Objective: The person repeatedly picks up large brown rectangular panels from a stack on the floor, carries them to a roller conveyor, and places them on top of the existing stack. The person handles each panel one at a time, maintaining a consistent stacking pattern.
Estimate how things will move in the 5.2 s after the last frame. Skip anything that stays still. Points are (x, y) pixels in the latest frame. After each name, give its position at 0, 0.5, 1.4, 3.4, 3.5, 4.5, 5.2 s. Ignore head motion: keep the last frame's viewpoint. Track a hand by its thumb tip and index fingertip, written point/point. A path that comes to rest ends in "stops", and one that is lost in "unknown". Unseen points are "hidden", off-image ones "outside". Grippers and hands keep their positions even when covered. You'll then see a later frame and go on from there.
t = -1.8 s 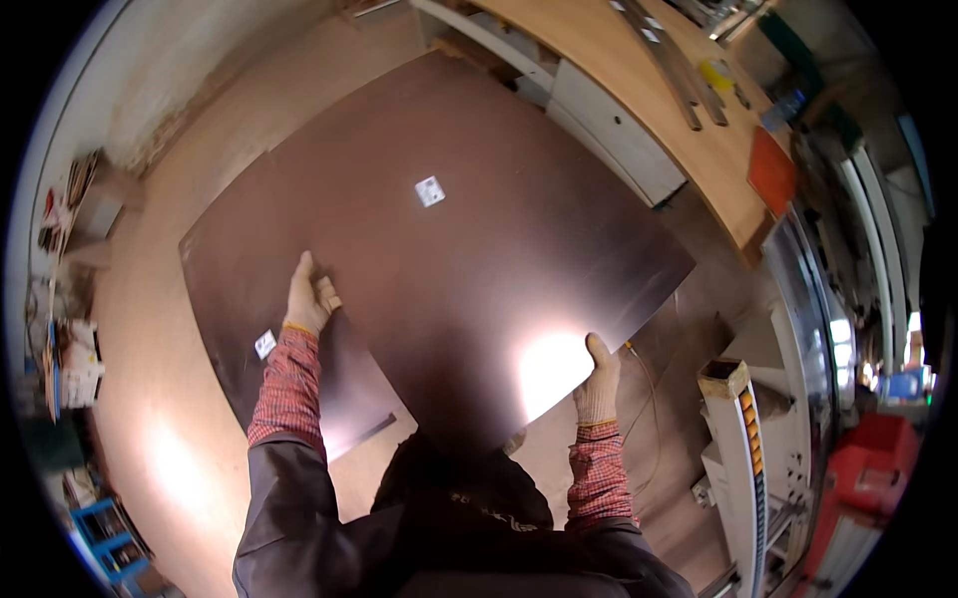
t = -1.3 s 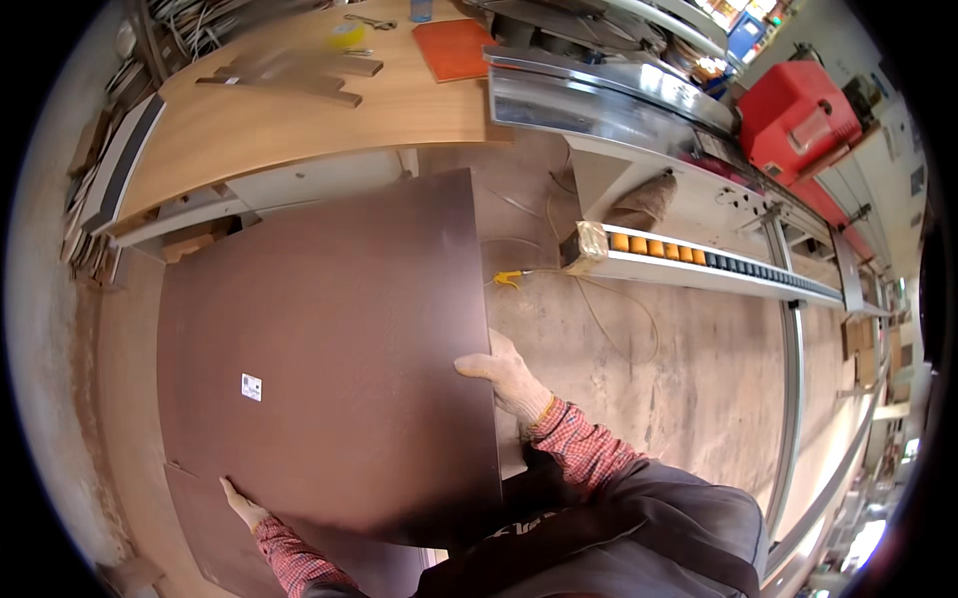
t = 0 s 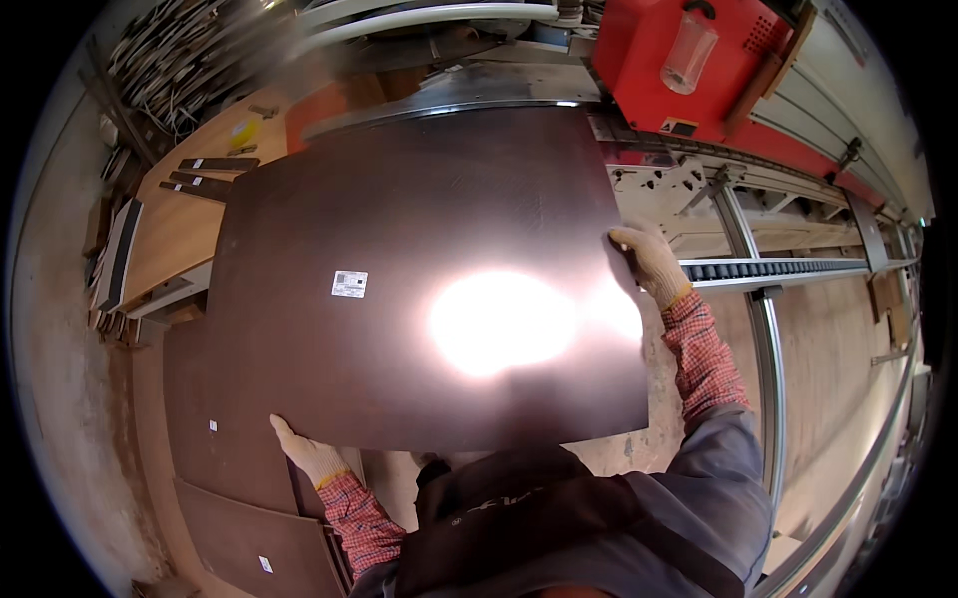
large brown panel with white label: (427, 277) (448, 257) (407, 262) (707, 235) (710, 234) (765, 340) hidden
narrower brown panel with white label: (254, 544) (254, 544) (254, 544) (254, 544) (254, 544) (254, 544) (277, 539)
left hand: (271, 414)/(284, 392) (290, 395)/(304, 375) (185, 397)/(203, 374) (540, 395)/(535, 365) (536, 392)/(531, 365) (338, 576)/(337, 581) outside
right hand: (615, 231)/(606, 229) (629, 226)/(645, 209) (519, 382)/(515, 367) (630, 363)/(627, 353) (641, 359)/(638, 351) (545, 395)/(537, 377) (325, 503)/(334, 496)

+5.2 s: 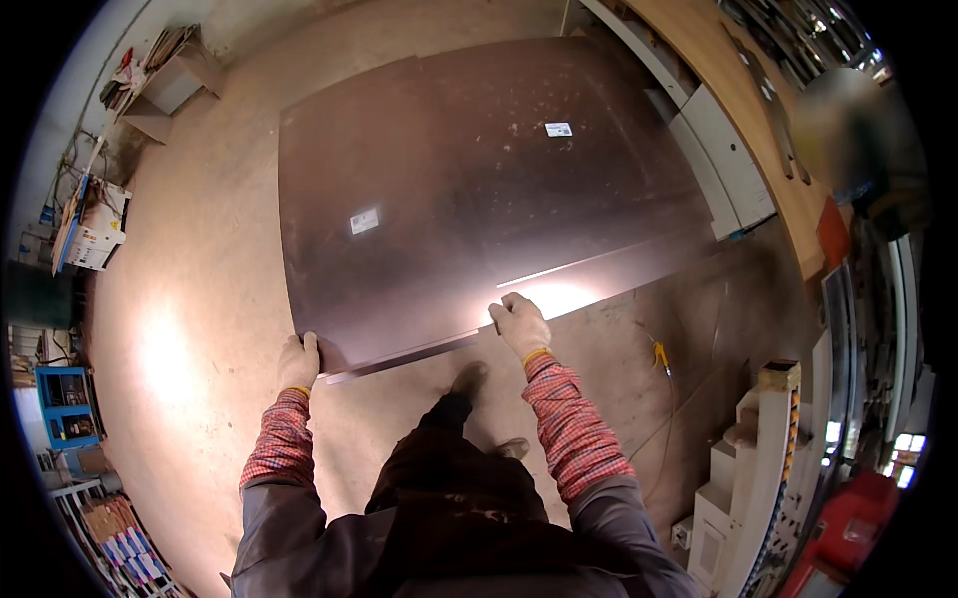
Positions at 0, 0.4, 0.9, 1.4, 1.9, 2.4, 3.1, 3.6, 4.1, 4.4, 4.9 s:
narrower brown panel with white label: (374, 217) (425, 258) (543, 320) (631, 351) (793, 388) (822, 420) (833, 415) (828, 415) (838, 462) (859, 480) (852, 525)
left hand: (310, 331)/(300, 344) (365, 376)/(356, 392) (366, 322)/(368, 336) (377, 235)/(395, 238) (589, 198)/(597, 200) (738, 261)/(732, 262) (755, 247)/(744, 256) (756, 190)/(750, 199) (813, 320)/(792, 317) (807, 401)/(796, 385) (794, 494)/(786, 473)
right hand: (495, 306)/(503, 311) (562, 339)/(563, 339) (628, 405)/(624, 394) (710, 438)/(702, 441) (787, 498)/(776, 497) (793, 507)/(782, 515) (780, 472)/(787, 472) (777, 491)/(786, 486) (766, 542)/(771, 537) (753, 570)/(755, 566) (756, 591)/(759, 584)

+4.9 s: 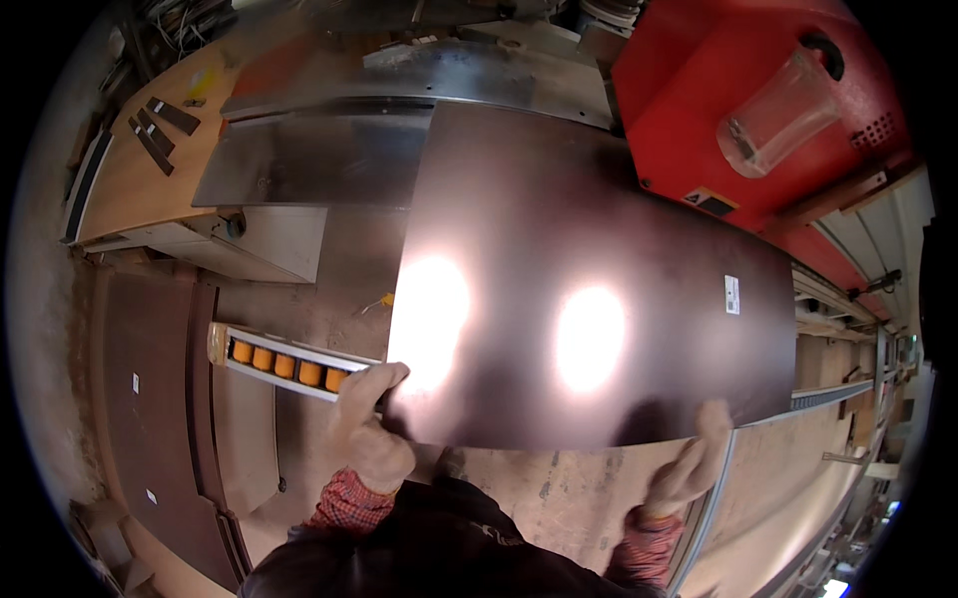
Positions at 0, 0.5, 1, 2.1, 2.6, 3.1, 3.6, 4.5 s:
narrower brown panel with white label: (599, 292) (707, 326) (769, 343) hidden hidden hidden hidden hidden
large scuffed brown panel with white label: (153, 374) (153, 374) (153, 374) (154, 391) (153, 386) (181, 377) (194, 376) (200, 370)
left hand: (369, 417)/(385, 366) (582, 476)/(587, 413) (403, 501)/(379, 470) (198, 443)/(181, 445) (191, 463)/(188, 465) (235, 512)/(231, 503) (150, 399)/(139, 395) (150, 384)/(153, 393)
right hand: (693, 434)/(691, 411) (612, 396)/(613, 385) (739, 352)/(747, 343) (200, 264)/(208, 246) (211, 265)/(218, 248) (288, 307)/(293, 308) (295, 357)/(315, 369) (314, 349)/(353, 370)

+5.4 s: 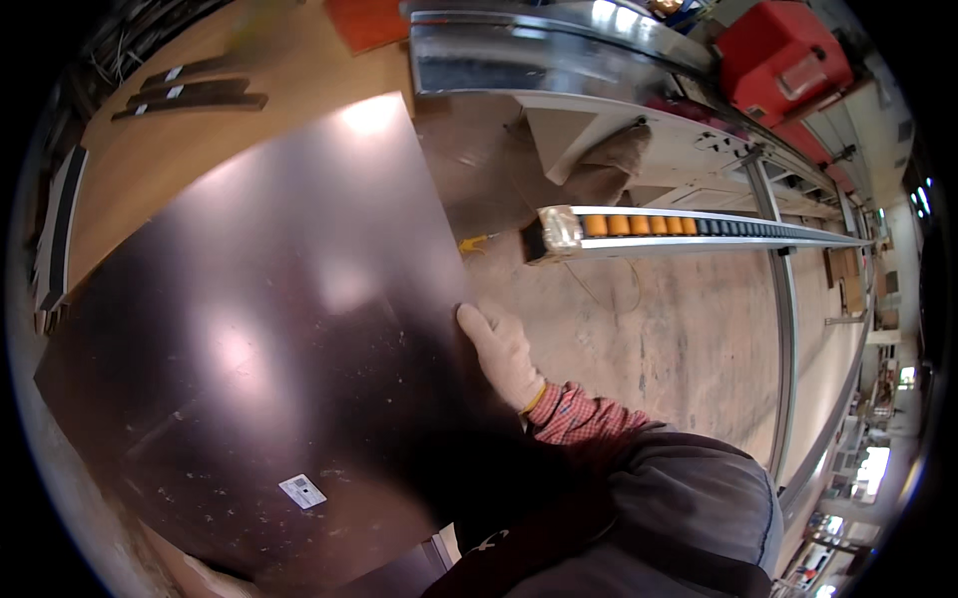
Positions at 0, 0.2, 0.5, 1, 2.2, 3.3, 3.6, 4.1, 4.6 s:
large scuffed brown panel with white label: (277, 359) (339, 294) (537, 250) (615, 203) (656, 209) (756, 219) (776, 222) (794, 217) (826, 238)
left hand: (192, 548)/(185, 530) (179, 517)/(182, 491) (248, 378)/(276, 364) (388, 264)/(397, 286) (457, 113)/(457, 136) (658, 129)/(638, 146) (701, 132)/(670, 142) (746, 167)/(728, 169) (448, 523)/(413, 533)
right hand: (465, 314)/(465, 315) (586, 236)/(580, 235) (708, 178)/(701, 186) (718, 171)/(720, 177) (675, 372)/(688, 361) (790, 305)/(793, 293) (788, 316)/(787, 310) (788, 281)/(788, 277) (801, 273)/(800, 268)

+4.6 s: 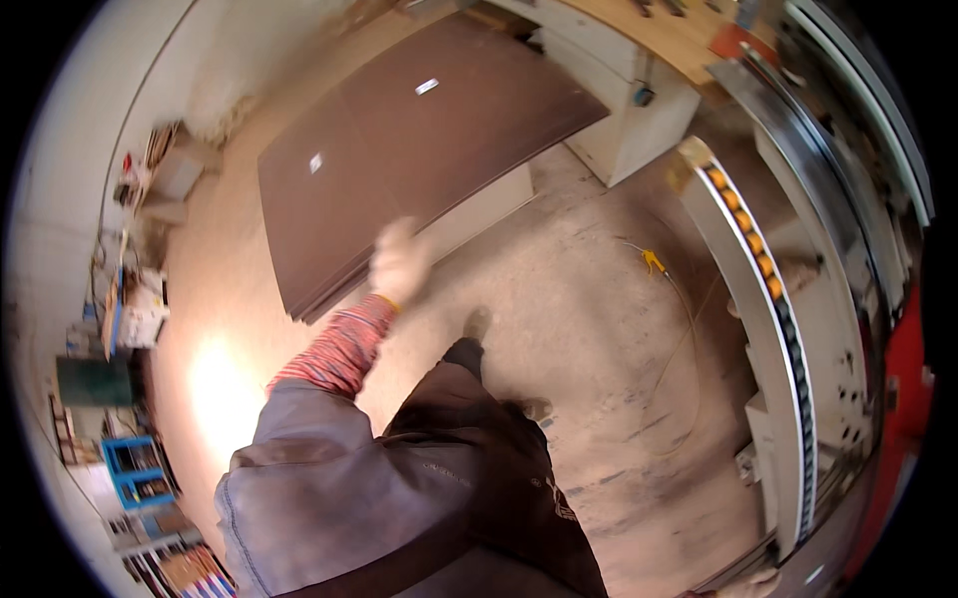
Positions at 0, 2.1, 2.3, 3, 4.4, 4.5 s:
narrower brown panel with white label: (322, 187) (441, 200) (461, 194) (761, 150) (762, 193) (764, 205)
left hand: (424, 241)/(406, 221) (313, 287)/(331, 286) (310, 268)/(331, 269) (537, 122)/(556, 128) (515, 36)/(549, 48) (525, 39)/(559, 51)
right hand: (770, 562)/(773, 562) (578, 225)/(591, 243) (601, 234)/(613, 247) (826, 393)/(810, 412) (747, 272)/(753, 266) (749, 278)/(764, 267)

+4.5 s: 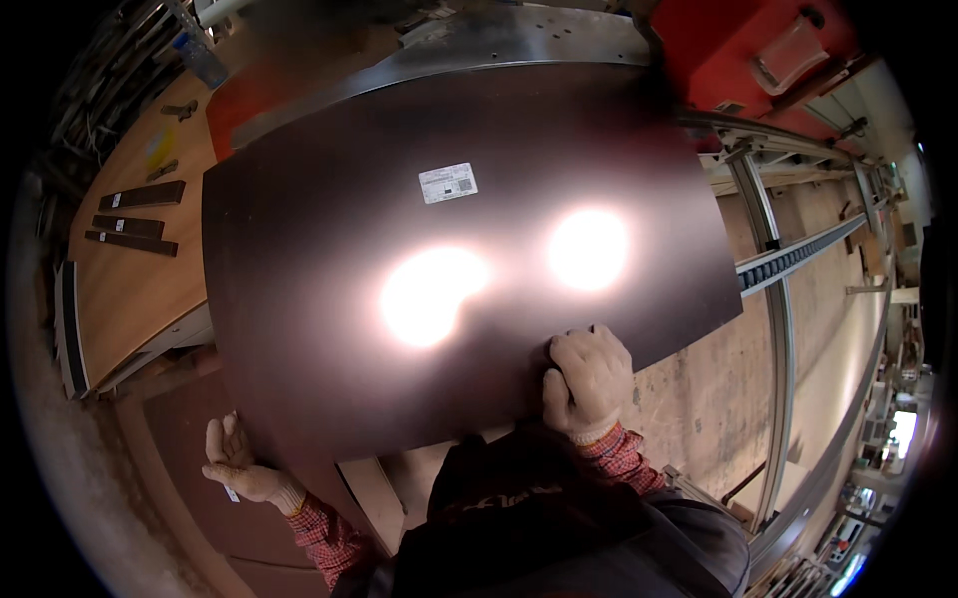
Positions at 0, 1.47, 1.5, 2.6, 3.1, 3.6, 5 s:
narrower brown panel with white label: (464, 247) (730, 218) (729, 220) hidden hidden hidden hidden
large brown panel with white label: (195, 463) (195, 463) (195, 463) (195, 463) (255, 486) (260, 511) (279, 479)
left hand: (206, 471)/(213, 420) (668, 326)/(634, 294) (684, 320)/(648, 291) (427, 554)/(415, 548) (360, 589)/(368, 583) (318, 560)/(323, 556) (289, 549)/(296, 534)
right hand: (560, 365)/(561, 348) (672, 348)/(662, 310) (669, 344)/(660, 304) (567, 353)/(555, 342) (343, 413)/(352, 411) (396, 409)/(394, 402) (382, 424)/(399, 421)

